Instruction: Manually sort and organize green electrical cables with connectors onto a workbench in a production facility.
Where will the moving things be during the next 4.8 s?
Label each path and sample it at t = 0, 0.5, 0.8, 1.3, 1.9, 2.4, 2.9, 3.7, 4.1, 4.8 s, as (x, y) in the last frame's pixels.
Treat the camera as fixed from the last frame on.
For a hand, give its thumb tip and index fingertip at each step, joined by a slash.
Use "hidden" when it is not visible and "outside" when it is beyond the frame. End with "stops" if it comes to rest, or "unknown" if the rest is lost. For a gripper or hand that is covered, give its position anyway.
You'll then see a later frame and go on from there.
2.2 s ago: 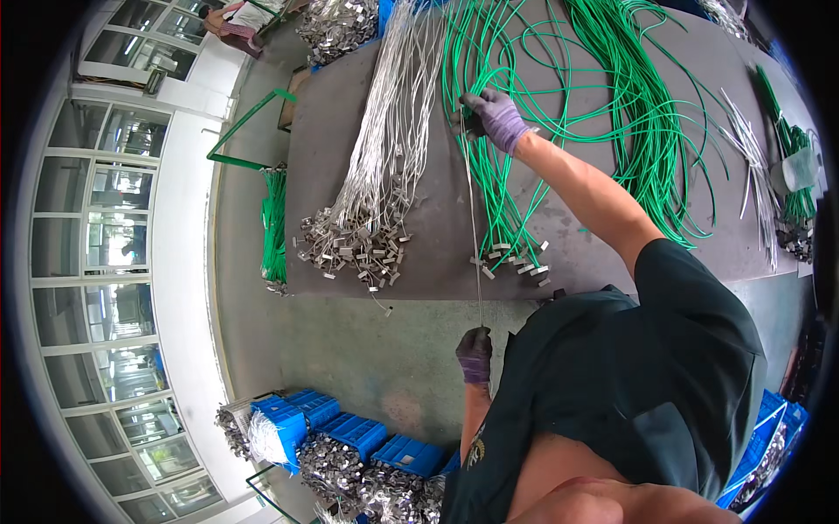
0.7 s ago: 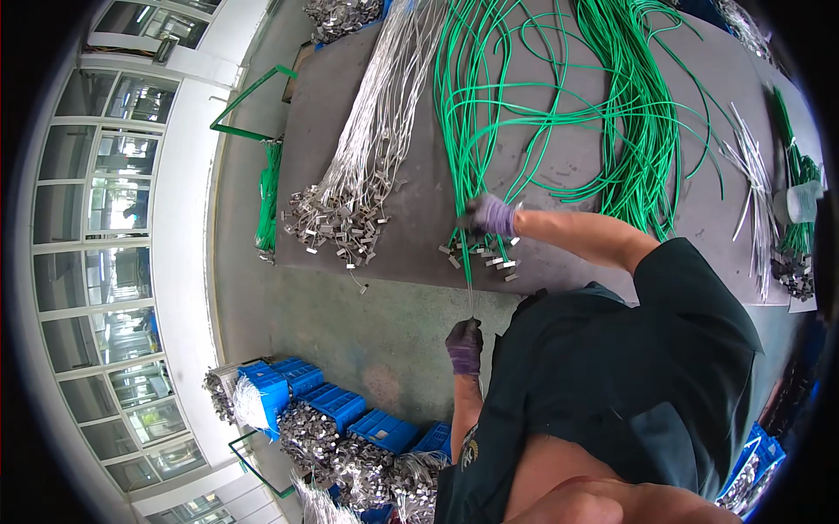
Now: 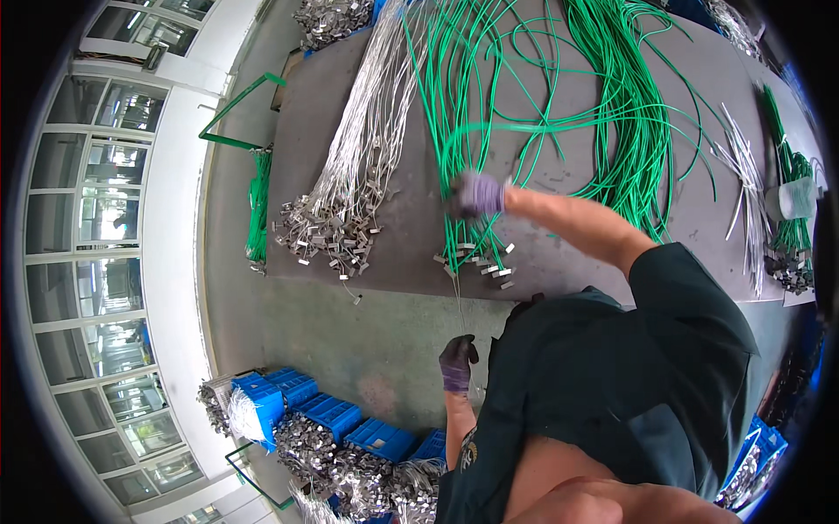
pair of silver wires with metal connectors: (460, 309) (462, 314) (458, 290) (458, 292) (455, 300) (460, 300) (454, 296) (440, 282) (431, 285) (451, 304)
pair of green cable sleeves: (478, 128) (459, 156) (460, 110) (477, 144) (472, 172) (463, 175) (454, 181) (464, 191) (460, 173) (454, 187)
left hand: (468, 337)/(474, 336) (465, 334)/(471, 332) (460, 315)/(467, 317) (458, 310)/(464, 314) (455, 295)/(462, 300) (456, 299)/(467, 311) (449, 310)/(470, 310) (431, 298)/(427, 302) (423, 299)/(430, 301) (415, 269)/(424, 259)
right hand: (446, 214)/(458, 213) (448, 230)/(458, 227) (450, 160)/(464, 165) (456, 218)/(471, 222) (452, 248)/(469, 253) (445, 236)/(462, 244) (444, 229)/(459, 234) (444, 253)/(459, 260) (439, 215)/(448, 224) (430, 250)/(451, 256)

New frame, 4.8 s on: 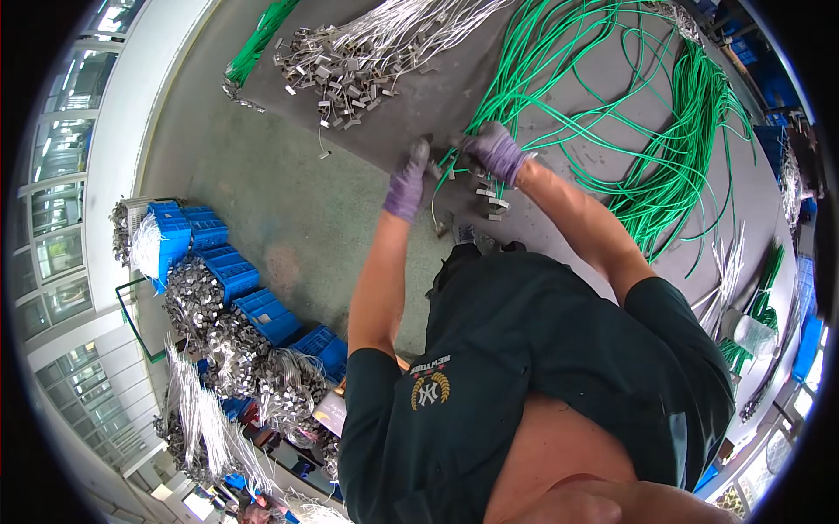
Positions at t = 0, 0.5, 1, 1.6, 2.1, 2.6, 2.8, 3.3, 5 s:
pair of silver wires with metal connectors: (434, 204) (452, 169) (451, 131) hidden hidden hidden hidden hidden hidden
pair of green cable sleeves: (516, 96) (533, 86) (535, 93) hidden hidden hidden hidden hidden hidden
pair of silver wires with metal connectors: hidden hidden hidden hidden hidden hidden (365, 83) (348, 124) (405, 269)
pair of green cable sleeves: hidden hidden hidden hidden (615, 96) (608, 103) (626, 110) (611, 105) (500, 87)
left hand: (421, 148)/(431, 145) (446, 170)/(444, 176) (470, 140)/(463, 145) (365, 117)/(357, 117) (359, 110)/(351, 108) (360, 113)/(357, 112) (365, 100)/(360, 103) (364, 156)/(360, 149) (440, 402)/(439, 402)
right hand: (452, 137)/(469, 156) (474, 118)/(491, 136) (480, 139)/(484, 150) (710, 93)/(700, 83) (668, 107)/(656, 104) (596, 158)/(584, 162) (628, 169)/(613, 169) (569, 133)/(561, 132) (374, 133)/(368, 138)

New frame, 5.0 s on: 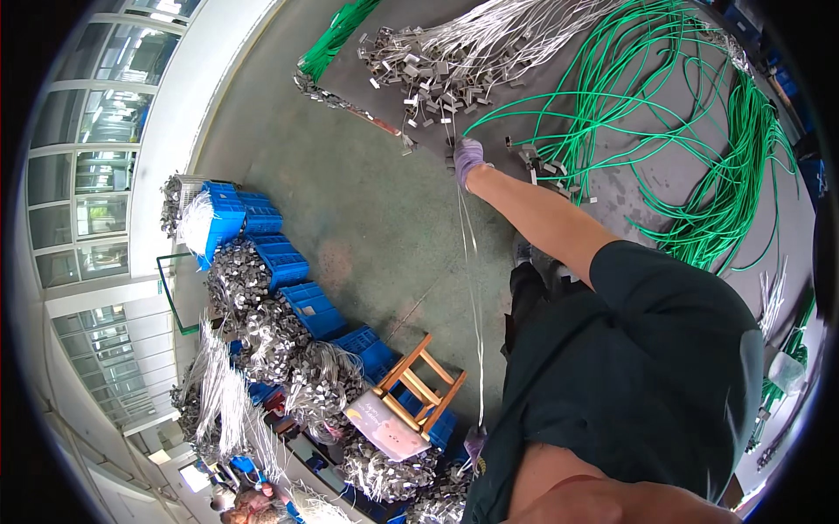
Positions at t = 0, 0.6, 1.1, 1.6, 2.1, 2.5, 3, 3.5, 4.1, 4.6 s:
pair of silver wires with metal connectors: (471, 275) (470, 244) (495, 200) (496, 178) (489, 182) (496, 188) (487, 191) (487, 179) (494, 183) (496, 204)
pair of green cable sleeves: (577, 105) (593, 109) (644, 87) (647, 81) (611, 55) (598, 35) (577, 27) (572, 13) (560, 38) (568, 73)
left hand: (481, 415)/(480, 415) (475, 302)/(475, 294) (479, 249)/(483, 253) (477, 228)/(479, 235) (484, 215)/(487, 222) (493, 221)/(495, 224) (479, 236)/(483, 234) (476, 238)/(483, 236) (479, 225)/(485, 224) (495, 222)/(500, 226)
right hand: (455, 136)/(448, 141) (473, 134)/(466, 141) (537, 72)/(525, 76) (546, 52)/(536, 58) (502, 128)/(507, 140) (520, 125)/(522, 131) (523, 105)/(530, 114) (539, 75)/(543, 75) (546, 69)/(552, 81) (538, 133)/(541, 139)

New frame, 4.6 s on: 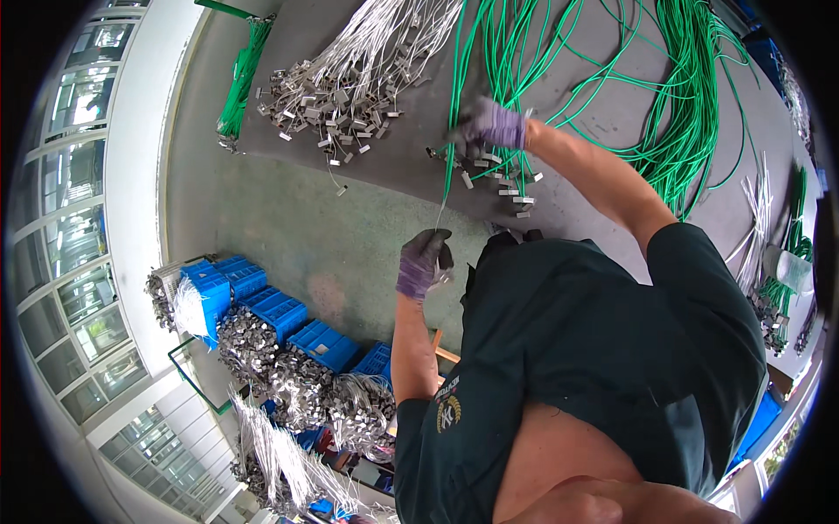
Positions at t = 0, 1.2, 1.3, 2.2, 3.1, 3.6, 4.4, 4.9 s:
pair of silver wires with metal connectors: (439, 219) (443, 230) (445, 231) (438, 211) (419, 245) (429, 250) (420, 239) (414, 238)
pair of green cable sleeves: (461, 59) (465, 93) (452, 94) (459, 102) (458, 98) (439, 105) (427, 113) (429, 116)
left hand: (444, 237)/(451, 238) (449, 234)/(453, 239) (447, 242)/(451, 245) (436, 226)/(419, 252) (396, 212)/(408, 217) (415, 229)/(420, 217) (399, 230)/(411, 222) (383, 226)/(396, 216)
right hand: (451, 138)/(457, 141) (449, 180)/(451, 177) (443, 168)/(447, 168) (437, 163)/(446, 164) (425, 208)/(437, 212) (423, 197)/(431, 201) (423, 199)/(431, 202) (419, 209)/(429, 210)

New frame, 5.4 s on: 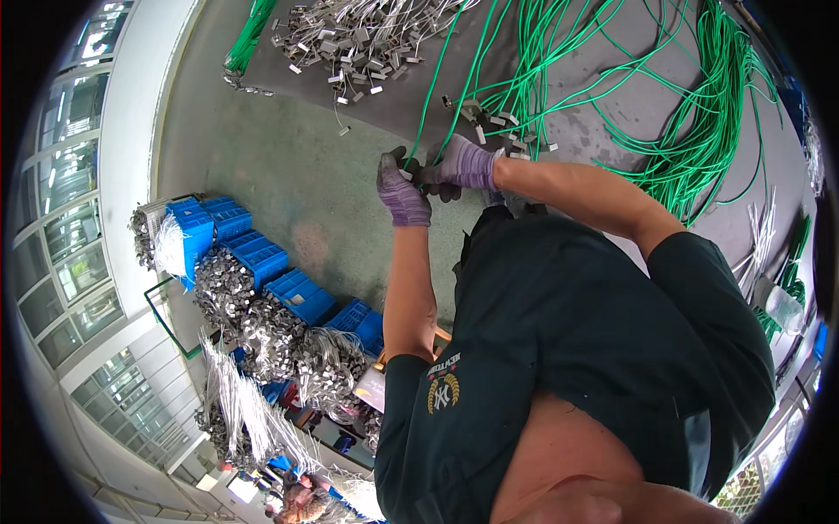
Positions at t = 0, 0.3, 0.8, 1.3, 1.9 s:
pair of silver wires with metal connectors: (409, 174) (405, 194) (400, 185) hidden hidden
pair of green cable sleeves: (456, 63) (470, 47) (444, 21) (520, 29) hidden
bundle of green cables with connectors: (537, 50) (537, 50) (537, 50) (537, 50) (563, 6)
left hand: (385, 155)/(400, 150) (388, 168)/(403, 168) (416, 174)/(408, 169) (471, 114)/(457, 107) (541, 79)/(521, 73)
right hand: (420, 180)/(429, 183) (437, 152)/(436, 158) outside (585, 78)/(583, 81) (494, 98)/(513, 85)

